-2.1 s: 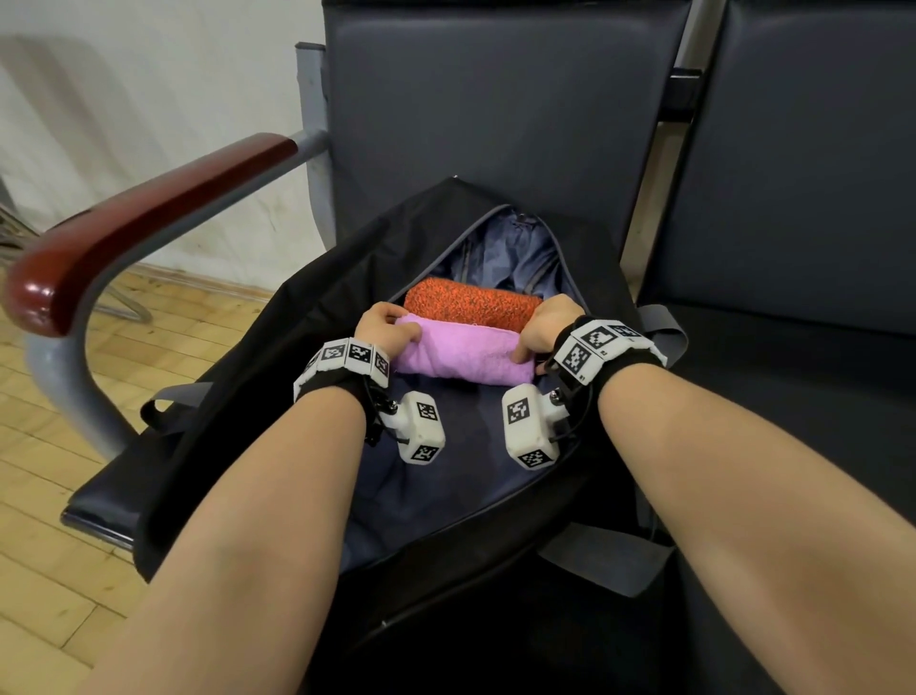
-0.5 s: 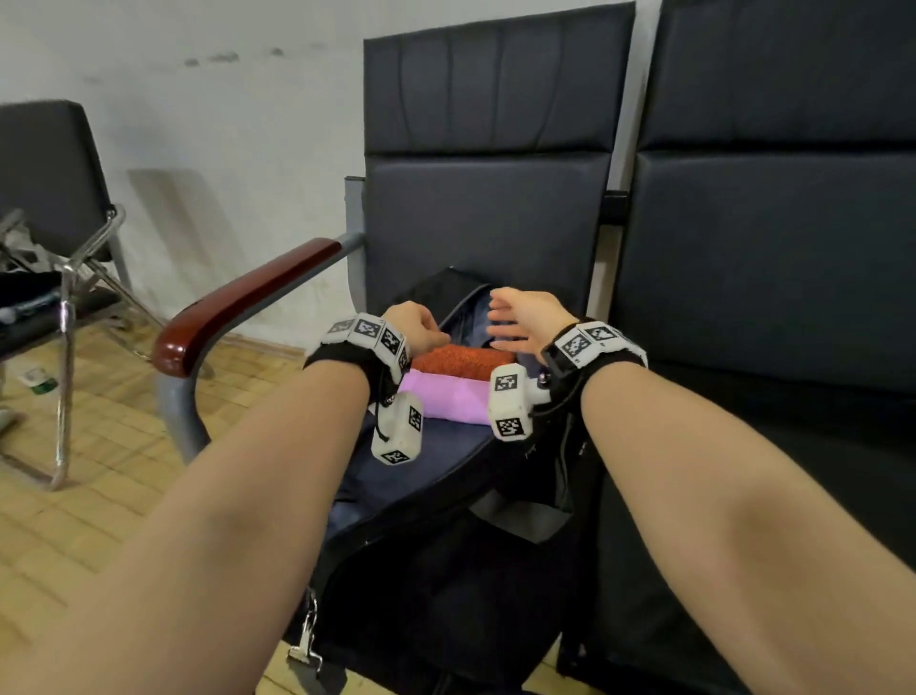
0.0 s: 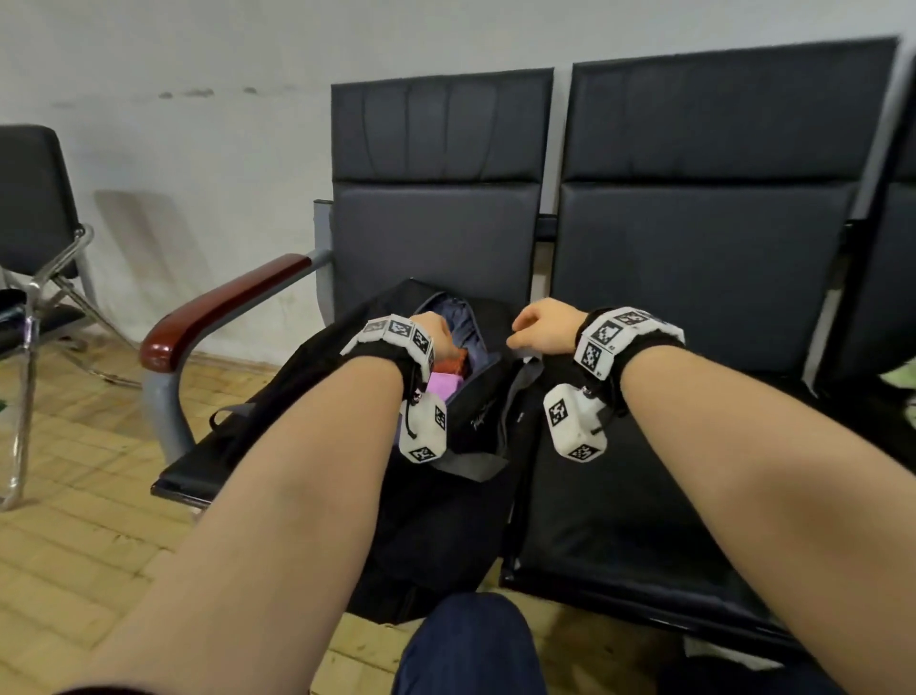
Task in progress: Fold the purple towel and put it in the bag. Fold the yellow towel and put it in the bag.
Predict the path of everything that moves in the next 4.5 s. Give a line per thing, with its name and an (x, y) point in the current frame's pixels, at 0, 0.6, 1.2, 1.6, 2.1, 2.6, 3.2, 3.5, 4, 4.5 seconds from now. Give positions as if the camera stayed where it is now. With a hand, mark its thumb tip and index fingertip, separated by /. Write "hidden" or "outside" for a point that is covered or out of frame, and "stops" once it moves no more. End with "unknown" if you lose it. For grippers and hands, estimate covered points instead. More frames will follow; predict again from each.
yellow towel: hidden outside outside outside outside (865, 269) (693, 441) (669, 467) (679, 431) (698, 446)
left hand: (466, 356)/(444, 361) (634, 352)/(631, 344) outside outside outside (814, 189)/(823, 209) (667, 347)/(675, 354) (691, 351)/(693, 346) (675, 317)/(662, 343) (711, 318)/(705, 322)
right hand: (508, 341)/(516, 338) (744, 391)/(745, 383) outside outside outside outside (736, 395)/(744, 341) (691, 432)/(696, 393) (723, 350)/(722, 357) (737, 350)/(732, 338)

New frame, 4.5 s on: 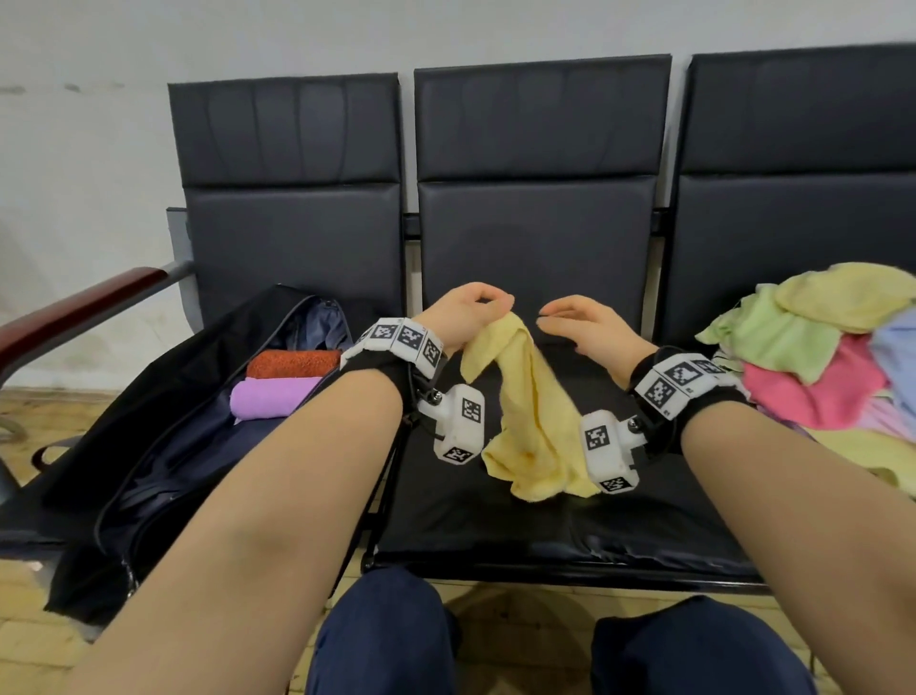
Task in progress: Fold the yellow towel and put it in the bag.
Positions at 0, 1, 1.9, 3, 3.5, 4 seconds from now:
yellow towel: (532, 413) (561, 396) (523, 420) (496, 367) (552, 376) (523, 387)
left hand: (513, 298)/(514, 301) (512, 284)/(513, 298) (504, 317)/(513, 310) (381, 222)/(391, 219) (492, 256)/(480, 236) (525, 260)/(523, 263)
right hand: (538, 324)/(537, 314) (610, 313)/(625, 317) (508, 360)/(503, 361) (614, 297)/(615, 305) (555, 250)/(560, 259) (533, 269)/(538, 269)

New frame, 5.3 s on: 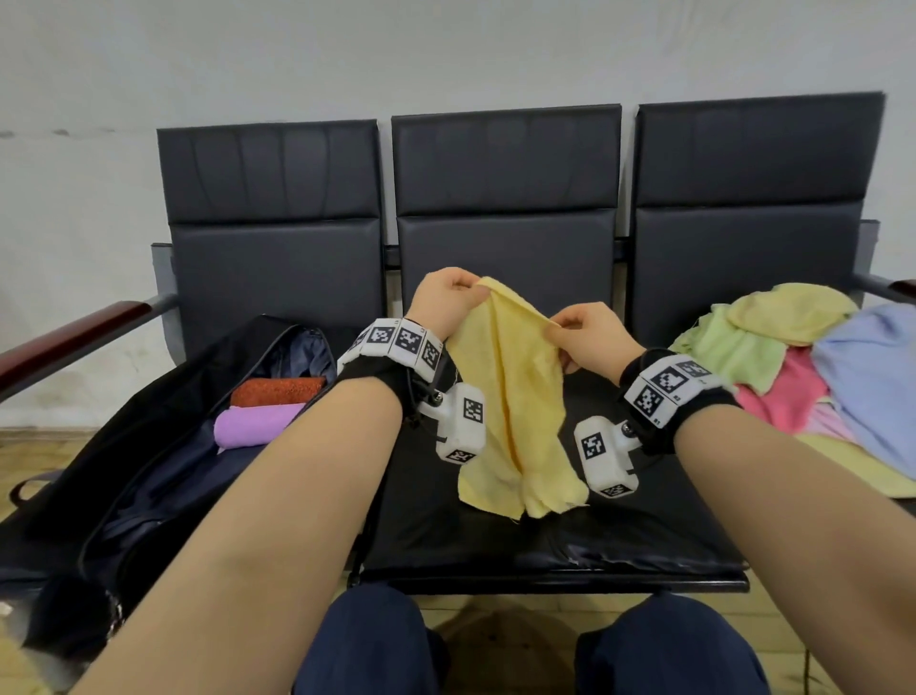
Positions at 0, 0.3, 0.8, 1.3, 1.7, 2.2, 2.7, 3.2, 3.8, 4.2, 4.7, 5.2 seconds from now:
yellow towel: (515, 401) (483, 380) (517, 403) (512, 422) (517, 412) (514, 414) (512, 420) (502, 417) (511, 409) (495, 389) (489, 400) (494, 357)
left hand: (485, 286)/(484, 286) (444, 277)/(443, 276) (475, 286)/(465, 266) (501, 301)/(495, 274) (488, 285)/(484, 282) (504, 294)/(500, 292) (507, 294)/(510, 296) (496, 293)/(496, 288) (495, 276)/(494, 276) (421, 252)/(421, 257) (385, 272)/(387, 276) (356, 233)/(357, 234)
right hand: (549, 330)/(540, 337) (541, 336)/(531, 336) (522, 286)/(508, 286) (508, 306)/(502, 313) (522, 285)/(516, 281) (510, 292)/(515, 288) (506, 297)/(513, 294) (511, 323)/(489, 323) (528, 306)/(522, 310) (577, 337)/(574, 347) (605, 353)/(605, 348) (647, 253)/(631, 238)

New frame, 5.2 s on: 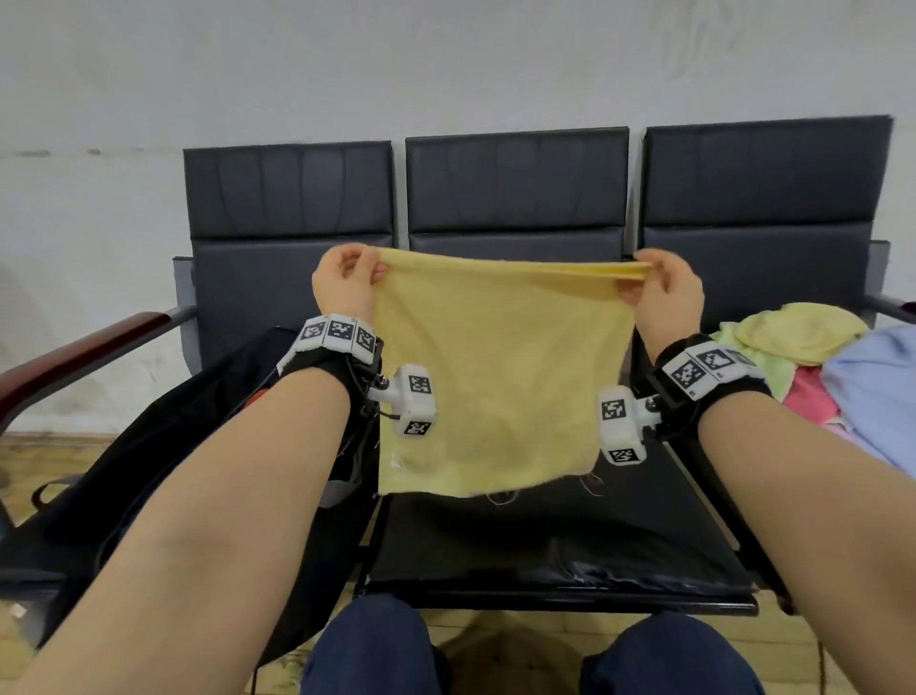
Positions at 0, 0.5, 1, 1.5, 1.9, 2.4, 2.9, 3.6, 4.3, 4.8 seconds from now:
yellow towel: (501, 373) (499, 356) (521, 398) (522, 396) (521, 431) (525, 402) (518, 421) (508, 386) (552, 379) (530, 371)
left hand: (370, 253)/(371, 253) (354, 207)/(358, 213) (348, 199)/(358, 214) (455, 211)/(451, 222) (519, 200)/(515, 209) (535, 224)/(538, 214) (547, 254)/(532, 234) (474, 223)/(478, 212) (477, 191)/(471, 199) (479, 241)/(480, 233)
right hand: (652, 274)/(636, 259) (649, 247)/(647, 263) (682, 227)/(671, 243) (590, 250)/(592, 251) (537, 234)/(531, 237) (549, 236)/(539, 235) (569, 276)/(527, 254) (563, 309)/(566, 306) (627, 227)/(650, 201) (582, 255)/(601, 256)

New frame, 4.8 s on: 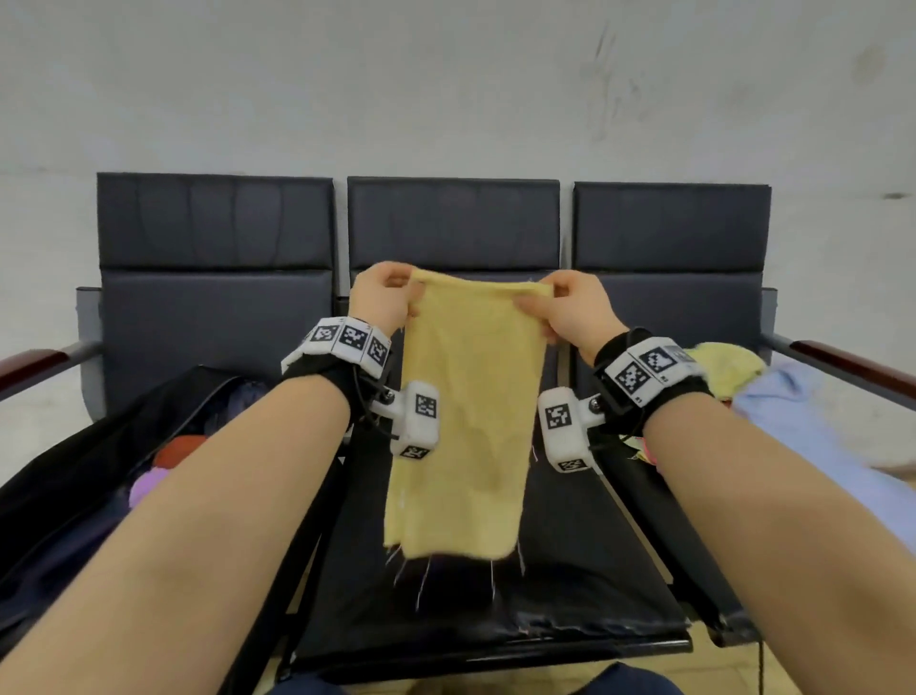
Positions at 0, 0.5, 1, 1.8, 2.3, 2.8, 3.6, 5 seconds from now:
yellow towel: (469, 416) (455, 457) (456, 499) (455, 508) (455, 508) (456, 506) (458, 515) (462, 532)
left hand: (417, 283)/(418, 276) (415, 481)/(417, 471) (408, 553)/(407, 547) (415, 565)/(413, 563) (418, 561)/(426, 570) (422, 558)/(424, 553) (427, 558)/(432, 561) (445, 558)/(435, 552)
right hand: (517, 301)/(535, 303) (502, 484)/(498, 479) (496, 559)/(503, 555) (504, 552)/(511, 550) (501, 562)/(490, 564) (521, 558)/(493, 548) (506, 562)/(503, 559) (499, 571)/(494, 550)

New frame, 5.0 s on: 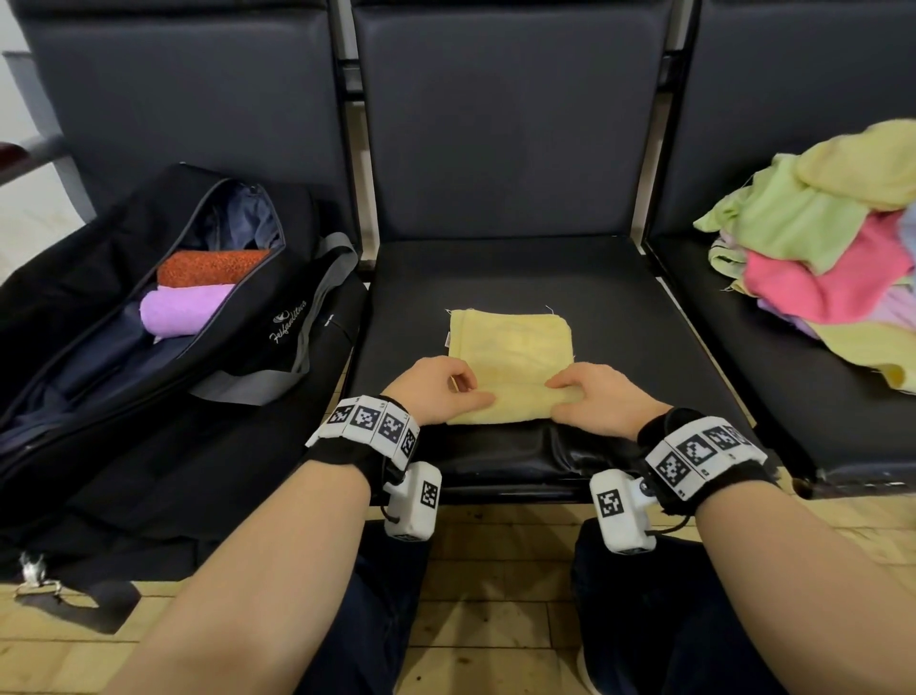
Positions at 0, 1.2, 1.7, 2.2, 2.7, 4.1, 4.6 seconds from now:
yellow towel: (510, 368) (514, 389) (516, 386) (511, 392) (510, 399) (513, 356) (506, 367)
left hand: (489, 395)/(477, 387) (469, 378)/(472, 373) (478, 411)/(474, 370) (460, 372)/(463, 370) (463, 371)/(462, 365) (450, 379)/(452, 337) (458, 346)/(445, 346)
right hand: (551, 411)/(545, 387) (575, 372)/(562, 373) (585, 415)/(555, 398) (558, 384)/(550, 365) (549, 374)/(557, 365) (562, 389)/(563, 346) (556, 362)/(562, 353)

